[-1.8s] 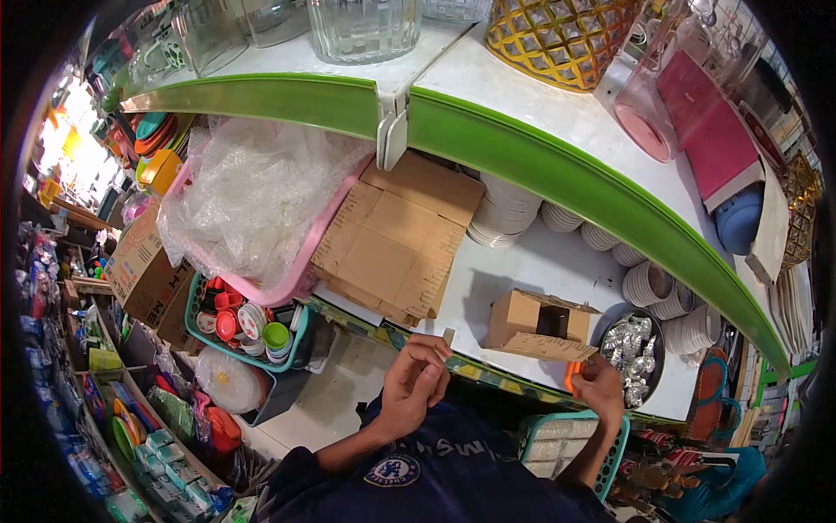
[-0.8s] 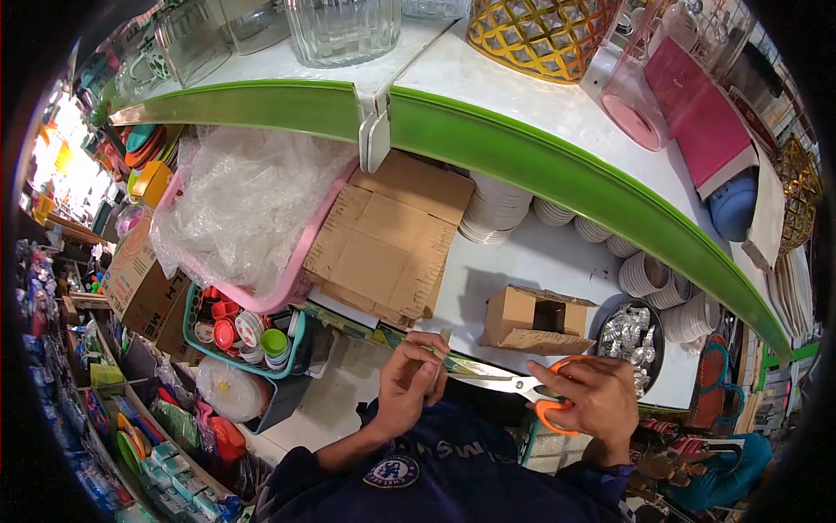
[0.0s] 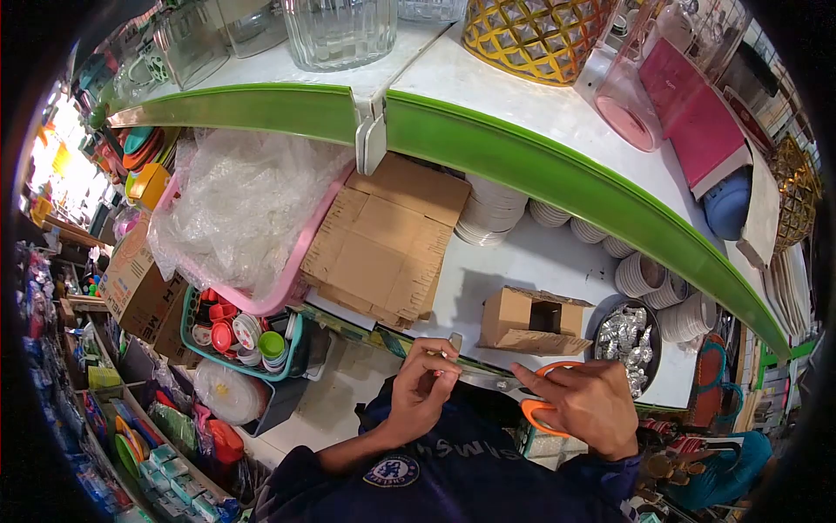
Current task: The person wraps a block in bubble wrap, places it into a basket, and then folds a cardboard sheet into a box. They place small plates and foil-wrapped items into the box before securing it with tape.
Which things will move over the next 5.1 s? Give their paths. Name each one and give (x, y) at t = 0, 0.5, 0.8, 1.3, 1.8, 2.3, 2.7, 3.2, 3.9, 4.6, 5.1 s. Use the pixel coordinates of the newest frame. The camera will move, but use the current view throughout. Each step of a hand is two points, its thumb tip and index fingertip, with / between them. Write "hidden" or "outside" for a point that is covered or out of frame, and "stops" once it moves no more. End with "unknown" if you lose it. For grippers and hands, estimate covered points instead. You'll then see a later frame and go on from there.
orange-handled scissors: (521, 388) (629, 373) (604, 346) (568, 360) (562, 360) (581, 348) stops
small cardboard box: (533, 322) (533, 322) (533, 322) (533, 322) (533, 322) (520, 319) (523, 316) (523, 316) (528, 315) (518, 315) (516, 315)
roll of clear tape: (455, 343) (453, 295) stops
strip of clear tape: hidden hidden hidden hidden hidden hidden hidden (490, 367) (518, 322) (498, 313) (490, 310)
left hand: (451, 374)/(457, 369) (476, 365)/(467, 318) (489, 368)/(478, 305) (492, 373)/(483, 298) (485, 379)/(470, 296) (487, 376)/(467, 304) (495, 386)/(475, 298) (498, 390)/(483, 305) (487, 329)/(492, 303) (484, 327)/(490, 310) (488, 331)/(488, 312)
right hand: (535, 409)/(520, 368) (606, 379)/(625, 348) (597, 370)/(613, 340) (562, 366)/(577, 349) (568, 363)/(581, 343) (553, 355)/(553, 333) (573, 362)/(577, 349) (500, 377)/(502, 363) (542, 333)/(547, 325) (514, 312)/(515, 307) (501, 311)/(500, 307)

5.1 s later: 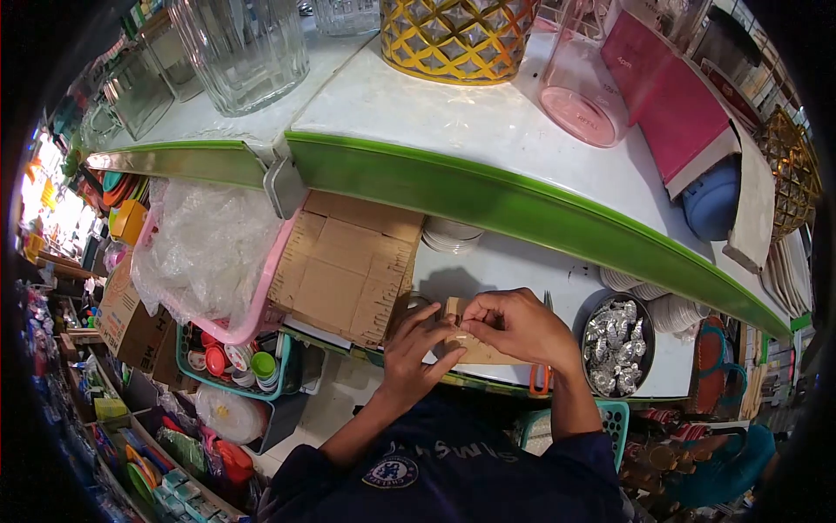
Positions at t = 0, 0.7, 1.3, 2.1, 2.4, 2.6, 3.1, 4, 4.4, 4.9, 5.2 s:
small cardboard box: (483, 329) (483, 329) (485, 328) (485, 328) (485, 328) (485, 329) (495, 328) (509, 345) (507, 337) (495, 330) (493, 333)
left hand: (459, 346)/(455, 328) (456, 344)/(454, 337) (454, 343)/(453, 338) (457, 341)/(455, 335) (461, 350)/(454, 328) (473, 359)/(463, 330) (476, 358)/(464, 322) (436, 318)/(456, 319) (442, 357)/(452, 343) (485, 357)/(503, 336) (485, 368)/(495, 318)
right hand: (468, 327)/(468, 321) (460, 325)/(467, 312) (459, 319)/(473, 290) (458, 321)/(465, 286) (464, 311)/(465, 286) (467, 307)/(466, 285) (580, 312)/(588, 290) (547, 360)/(553, 318) (527, 375)/(551, 319) (506, 370)/(537, 308) (517, 369)/(540, 315)

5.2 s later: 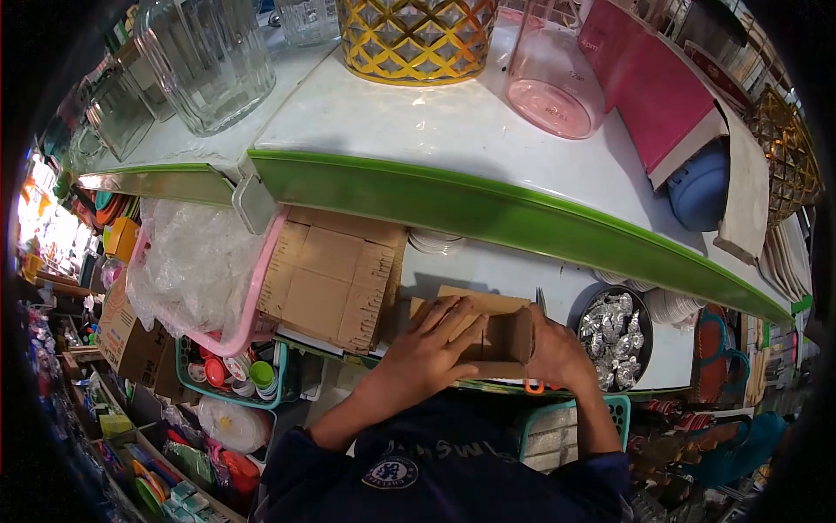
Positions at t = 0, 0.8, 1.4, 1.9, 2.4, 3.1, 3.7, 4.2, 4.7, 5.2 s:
small cardboard box: (483, 333) (476, 335) (479, 332) (478, 322) (477, 317) (481, 311) stops
left hand: (475, 370)/(482, 320) (473, 371)/(471, 305) (470, 365)/(456, 300) (468, 352)/(454, 290) (460, 383)/(464, 359) (300, 399)/(309, 391) (246, 384)/(240, 378) (243, 371)/(226, 363) (242, 371)/(229, 363) (236, 369)/(226, 365)
right hand: (510, 369)/(532, 313) (486, 362)/(501, 298) (493, 370)/(512, 303) (494, 361)/(516, 297) (510, 364)/(527, 314) (351, 429)/(341, 421) (264, 391)/(258, 381) (240, 369)/(238, 358) (238, 370)/(234, 359) (227, 374)/(228, 361)

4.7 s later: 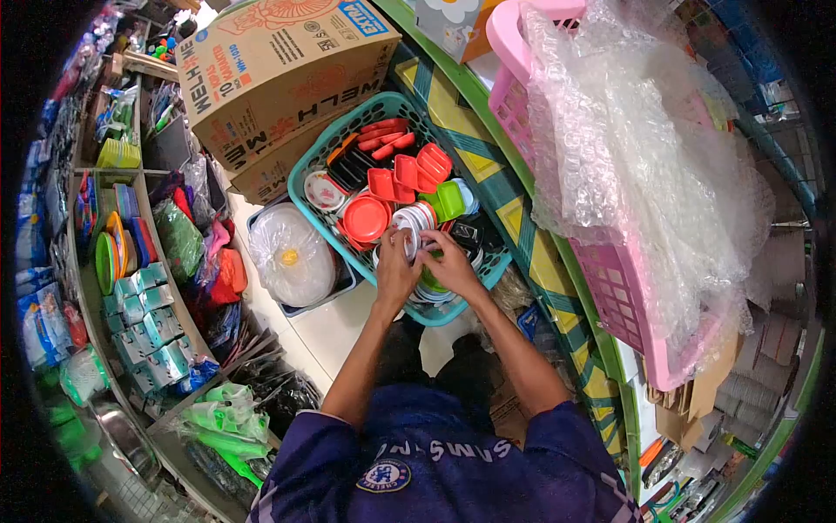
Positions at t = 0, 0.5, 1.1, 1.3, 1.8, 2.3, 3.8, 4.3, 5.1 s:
stack of small floral plates: (408, 231) (407, 228) (405, 226) (419, 244) (513, 357) (613, 430) (668, 440) (667, 449) (663, 457)
left hand: (418, 254)/(407, 229) (413, 247)/(399, 228) (417, 246)/(403, 226) (435, 280)/(421, 251) (484, 343)/(511, 330) (604, 425)/(617, 409) (693, 446)/(692, 424) (679, 461)/(680, 417) (675, 455)/(678, 422)
right hand: (419, 253)/(420, 232) (403, 249)/(412, 230) (398, 239)/(413, 215) (420, 254)/(429, 233) (523, 363)/(534, 340) (618, 435)/(644, 423) (670, 459)/(679, 455) (675, 465)/(684, 459) (668, 459)/(676, 453)

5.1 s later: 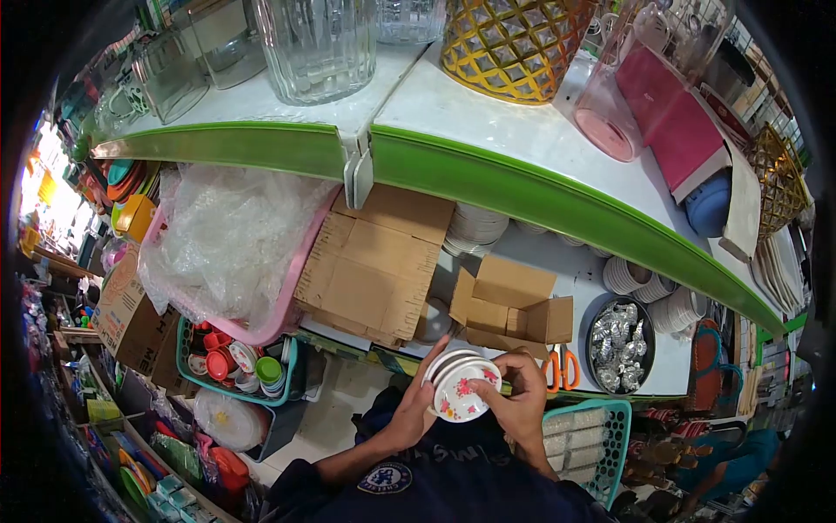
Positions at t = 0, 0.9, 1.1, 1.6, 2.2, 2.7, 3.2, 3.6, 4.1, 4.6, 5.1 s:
stack of small floral plates: (464, 386) (435, 366) (442, 373) (457, 385) (437, 374) (436, 372) (459, 384) (453, 386) (467, 390) (497, 397) (530, 394)
left hand: (429, 380)/(442, 340) (404, 358)/(438, 337) (425, 374)/(436, 335) (427, 380)/(449, 347) (406, 361)/(445, 350) (399, 361)/(436, 343) (426, 377)/(439, 346) (442, 393)/(447, 352) (455, 395)/(463, 358) (486, 401)/(494, 363) (522, 395)/(529, 368)
right hand: (469, 384)/(487, 367) (516, 377)/(534, 359) (507, 378)/(522, 362) (464, 380)/(482, 349) (521, 371)/(515, 364) (538, 370)/(533, 362) (487, 377)/(484, 359) (474, 380)/(481, 349) (491, 388)/(496, 363) (533, 390)/(536, 372) (606, 352)/(611, 350)

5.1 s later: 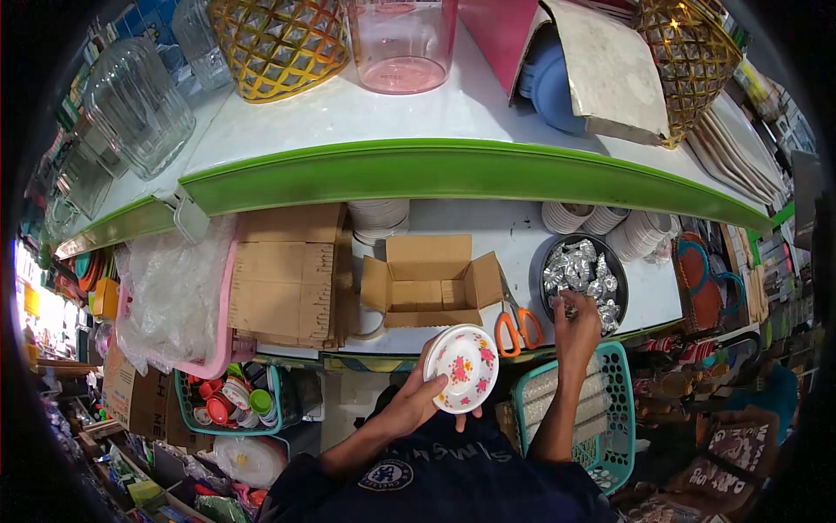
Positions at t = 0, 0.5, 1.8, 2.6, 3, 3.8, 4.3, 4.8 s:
stack of small floral plates: (461, 369) (451, 360) (481, 366) (475, 357) (463, 349) (476, 355) stops
foil-wrapped item: (570, 309) (575, 305) (482, 359) (476, 349) (461, 340) (479, 342) (478, 342) (475, 347)
foil-wrapped item: hidden hidden (569, 304) (544, 303) (464, 356) (471, 361) (470, 362) (467, 366)
foil-wrapped item: hidden hidden hidden hidden hidden hidden (576, 303) (594, 311)
left hand: (443, 372)/(459, 340) (434, 366)/(449, 332) (461, 367)/(476, 334) (456, 358)/(471, 326) (438, 348)/(456, 319) (447, 344)/(482, 339) (445, 344)/(482, 339) (441, 349)/(479, 343)
right hand: (560, 301)/(566, 296) (568, 296)/(571, 292) (561, 298)/(564, 288) (546, 319)/(548, 306) (488, 374)/(477, 363) (560, 294)/(567, 291) (569, 295)/(572, 292) (587, 300)/(592, 296)

